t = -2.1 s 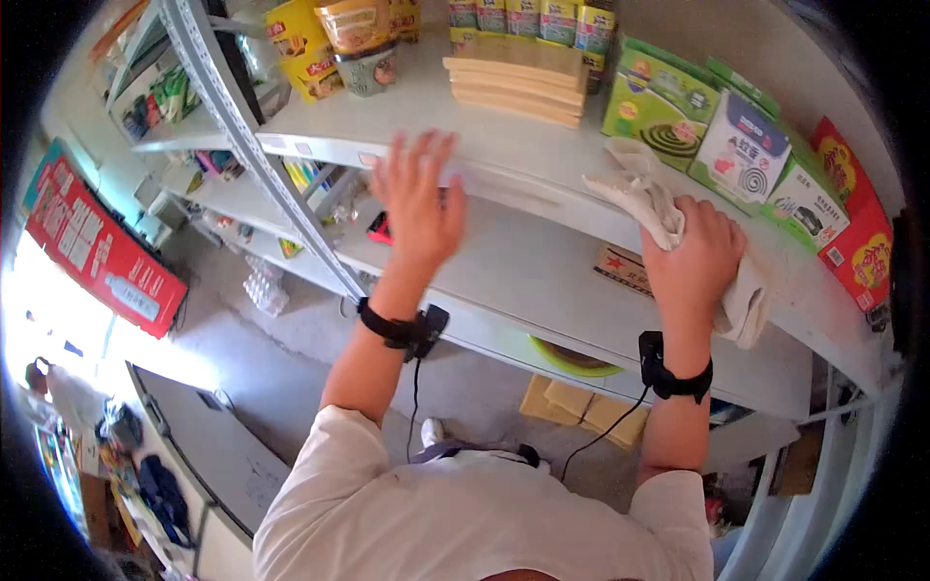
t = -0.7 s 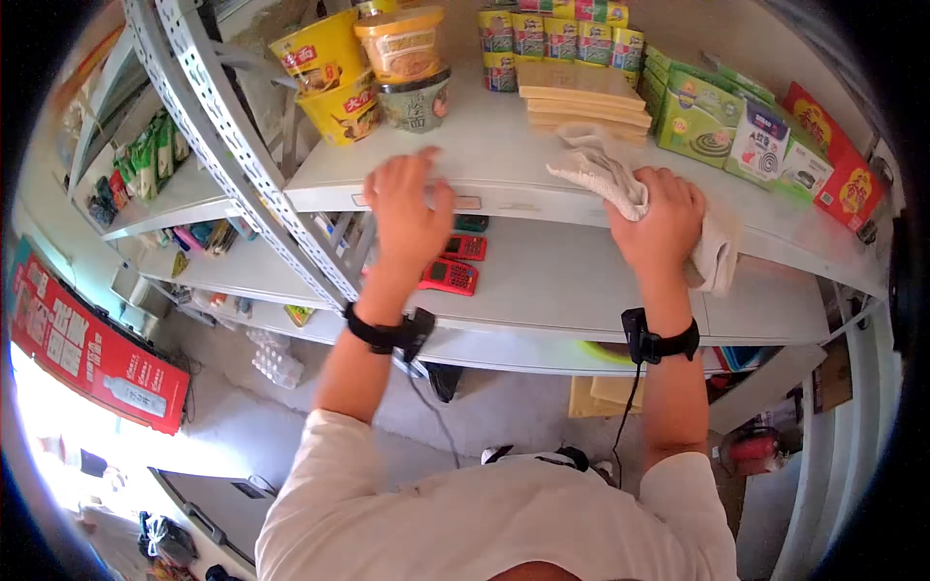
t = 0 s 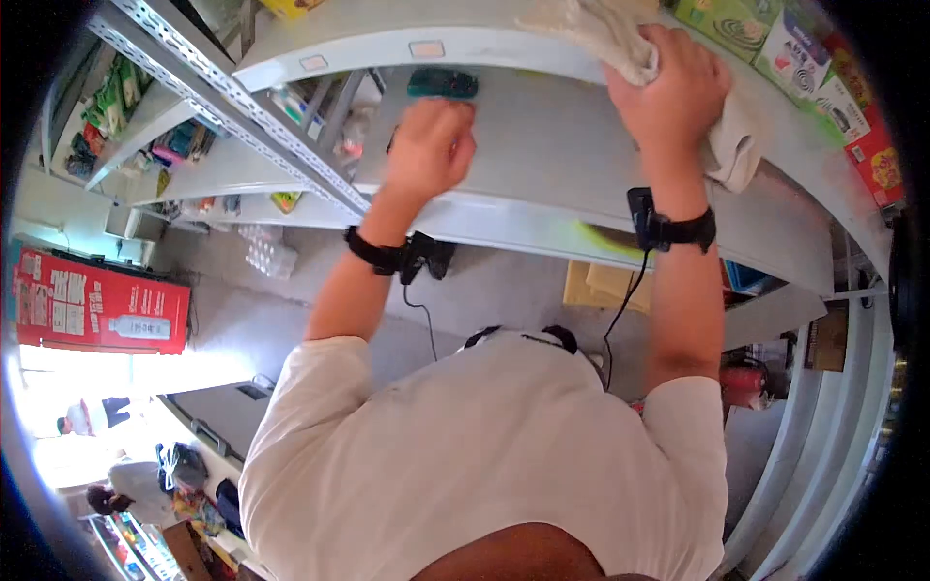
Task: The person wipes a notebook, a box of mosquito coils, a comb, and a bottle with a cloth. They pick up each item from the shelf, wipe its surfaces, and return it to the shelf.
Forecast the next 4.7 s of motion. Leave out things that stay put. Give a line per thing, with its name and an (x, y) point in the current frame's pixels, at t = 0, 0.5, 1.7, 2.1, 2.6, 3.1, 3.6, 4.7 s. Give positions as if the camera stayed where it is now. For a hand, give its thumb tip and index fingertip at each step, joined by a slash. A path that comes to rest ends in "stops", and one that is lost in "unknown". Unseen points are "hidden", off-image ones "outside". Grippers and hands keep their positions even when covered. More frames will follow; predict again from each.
cream cleaning cloth: (639, 62) (610, 251) (674, 251) (740, 318) (776, 331) (636, 294) (520, 248) (716, 289)
red card payment terminal: (424, 143) (425, 144) (655, 283) (782, 276) (816, 300) (653, 221) (457, 266) (743, 233)
left hand: (461, 129)/(466, 118) (434, 174)/(429, 135) (625, 275)/(620, 232) (723, 299)/(719, 285) (755, 309)/(755, 304) (595, 254)/(624, 246) (452, 263)/(456, 227) (683, 250)/(688, 245)
right hand: (607, 63)/(634, 34) (600, 267)/(614, 237) (675, 277)/(685, 252) (733, 347)/(752, 319) (763, 353)/(789, 332) (631, 333)/(654, 292) (493, 327)/(518, 241) (705, 319)/(731, 291)

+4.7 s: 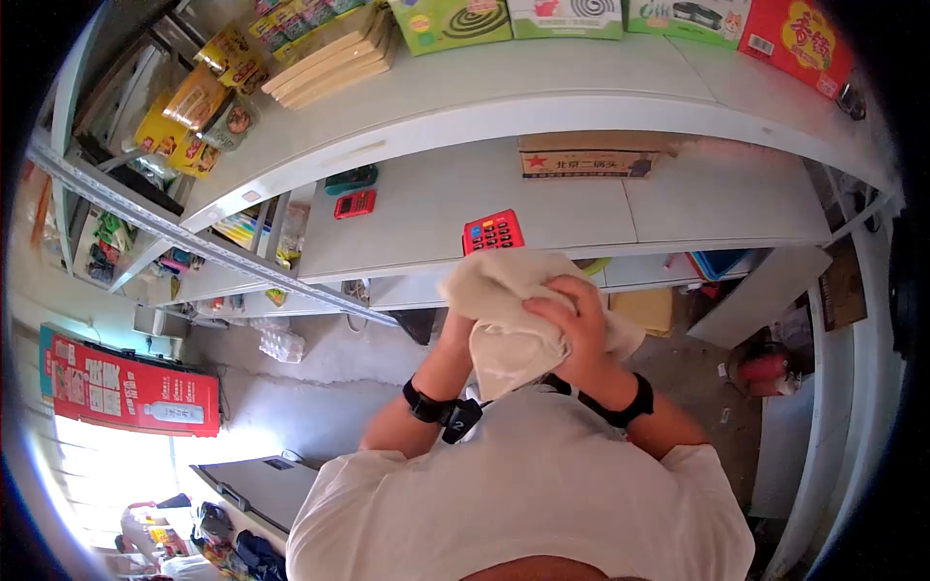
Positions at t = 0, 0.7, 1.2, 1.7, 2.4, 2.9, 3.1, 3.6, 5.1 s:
cream cleaning cloth: (516, 308) (498, 288) (364, 321) (349, 348) (407, 315) (571, 375) (567, 387) (525, 369) (622, 389)
red card payment terminal: (494, 238) (510, 350) (406, 253) (397, 338) (416, 316) (361, 231) (362, 229) (359, 229) (350, 234)
left hand: (480, 277)/(510, 266) (502, 339)/(505, 303) (384, 320)/(409, 294) (373, 313)/(405, 301) (404, 300)/(431, 286) (349, 245)/(352, 219) (345, 241)/(355, 221) (350, 249)/(356, 222) (606, 386)/(609, 357)
right hand: (524, 342)/(529, 304) (515, 300)/(507, 259) (391, 342)/(365, 307) (352, 370)/(348, 335) (418, 330)/(413, 295) (575, 382)/(587, 359) (566, 401)/(581, 379) (534, 376)/(542, 348) (641, 447)/(638, 392)

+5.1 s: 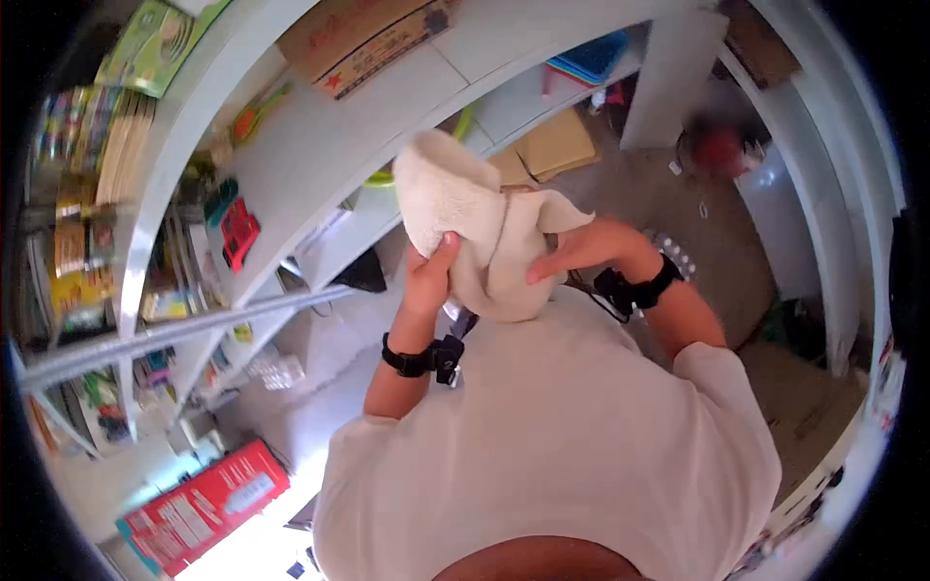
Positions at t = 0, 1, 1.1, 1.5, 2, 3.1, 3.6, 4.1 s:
cream cleaning cloth: (472, 225) (289, 394) (272, 419) (261, 431) (215, 465) (197, 454) (184, 459) (170, 431)
left hand: (455, 232)/(452, 201) (304, 420)/(285, 409) (290, 433)/(271, 425) (256, 442)/(251, 437) (225, 479)/(228, 469) (199, 460)/(192, 451) (191, 470)/(187, 467) (183, 455)/(183, 448)
right hand: (526, 277)/(493, 218) (318, 401)/(278, 368) (310, 425)/(278, 405) (269, 424)/(263, 411) (230, 478)/(222, 476) (190, 440)/(184, 441) (196, 464)/(190, 463) (175, 439)/(172, 429)

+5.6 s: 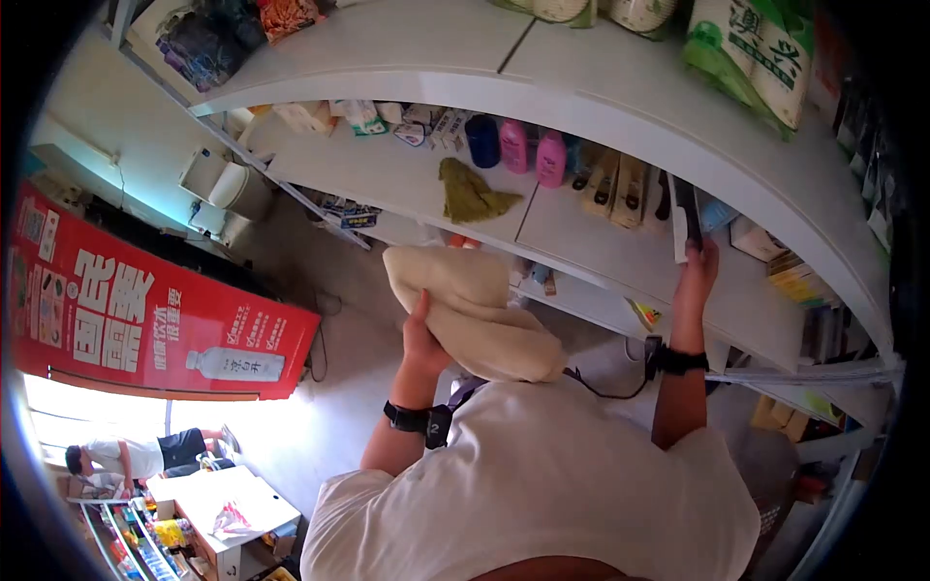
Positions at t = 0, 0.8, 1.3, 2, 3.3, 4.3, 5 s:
cream cleaning cloth: (468, 312) (427, 325) (391, 373) (582, 414) (347, 304) (420, 297) (418, 338)
black comb in white packaging: (686, 212) (390, 307) (398, 355) (613, 404) (356, 321) (677, 222) (659, 192)
left hand: (423, 288)/(458, 277) (377, 315)/(418, 306) (373, 389)/(399, 360) (567, 428)/(585, 397) (318, 296)/(355, 279) (394, 282)/(405, 272) (398, 330)/(392, 314)
right hand: (691, 240)/(699, 235) (434, 382)/(424, 372) (464, 419)/(467, 399) (610, 485)/(603, 475) (398, 397)/(382, 368) (673, 259)/(675, 254) (659, 222)/(668, 206)

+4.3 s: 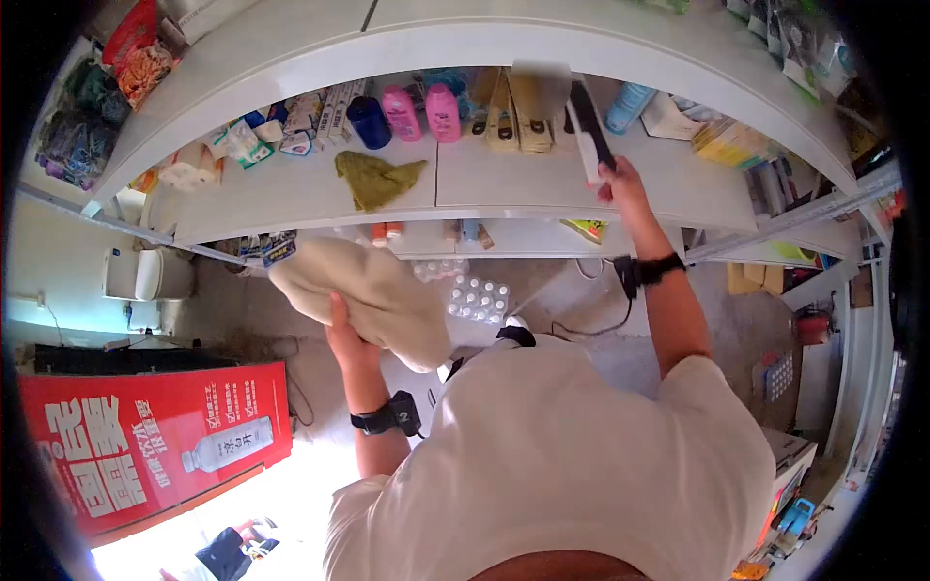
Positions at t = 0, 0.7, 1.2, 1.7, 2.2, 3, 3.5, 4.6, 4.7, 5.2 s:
cream cleaning cloth: (363, 298) (379, 339) (374, 326) (341, 302) (404, 236) (374, 238) (368, 204) (390, 184) (442, 212) (401, 243)
black comb in white packaging: (589, 128) (560, 108) stops
yellow comb in cream packaging: (532, 113) (532, 113) (526, 104) (537, 118) (378, 266) (414, 208) (412, 234) (426, 265) (415, 265) (378, 304)
left hand: (331, 294)/(339, 279) (355, 339)/(344, 326) (357, 327)/(345, 313) (327, 296)/(327, 276) (346, 242)/(375, 223) (329, 211)/(360, 195) (314, 231)/(338, 194) (338, 247)/(380, 207) (400, 265)/(420, 244) (348, 285)/(371, 261)
right hand: (598, 163)/(598, 159) (570, 136)/(574, 118) (529, 149)/(522, 129) (569, 143)/(561, 118) (449, 324)/(418, 313) (477, 257)/(464, 234) (502, 261)/(459, 246) (491, 301)/(474, 297) (476, 302)/(460, 300) (436, 328)/(428, 325)

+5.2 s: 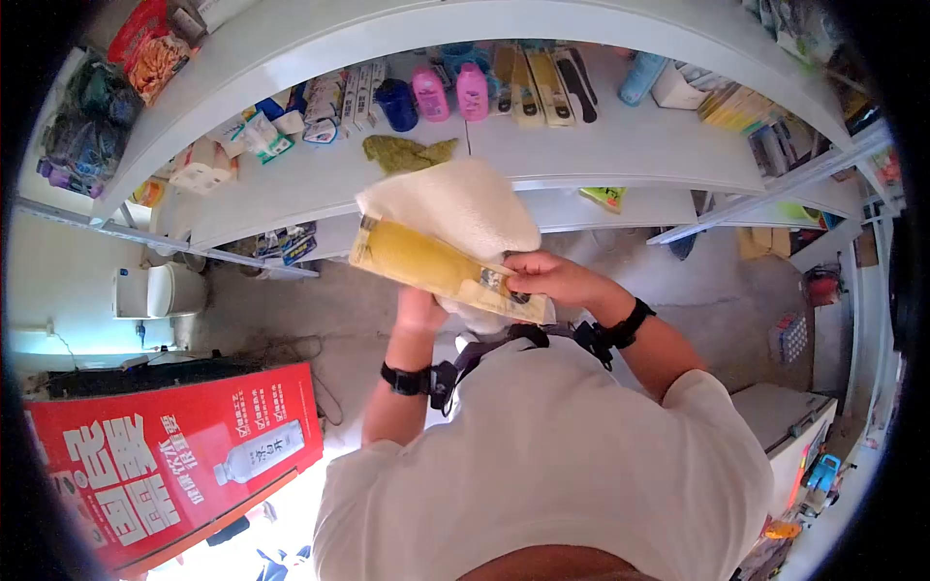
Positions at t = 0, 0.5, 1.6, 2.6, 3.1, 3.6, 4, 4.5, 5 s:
cream cleaning cloth: (458, 211) (332, 331) (385, 327) (578, 220) (553, 226) (620, 208) (650, 211) (547, 234) (448, 270)
yellow comb in cream packaging: (443, 270) (563, 110) (550, 88) stops
pink bottle: (472, 92) (472, 92) (475, 97) (600, 242) (595, 212) (653, 194) (692, 185) (607, 231) (488, 262)
left hand: (409, 255)/(425, 232) (304, 347)/(321, 318) (350, 346)/(359, 315) (564, 301)/(565, 218) (572, 262)/(556, 218) (637, 257)/(618, 209) (651, 269)/(657, 218) (560, 301)/(551, 250) (474, 327)/(449, 285)
right hand: (508, 286)/(496, 287) (573, 132)/(569, 132) (478, 105)/(470, 76) (593, 221)/(621, 192) (593, 188)/(598, 155) (638, 177)/(638, 154) (695, 177)/(680, 149) (620, 192)/(622, 170) (518, 210)/(510, 195)

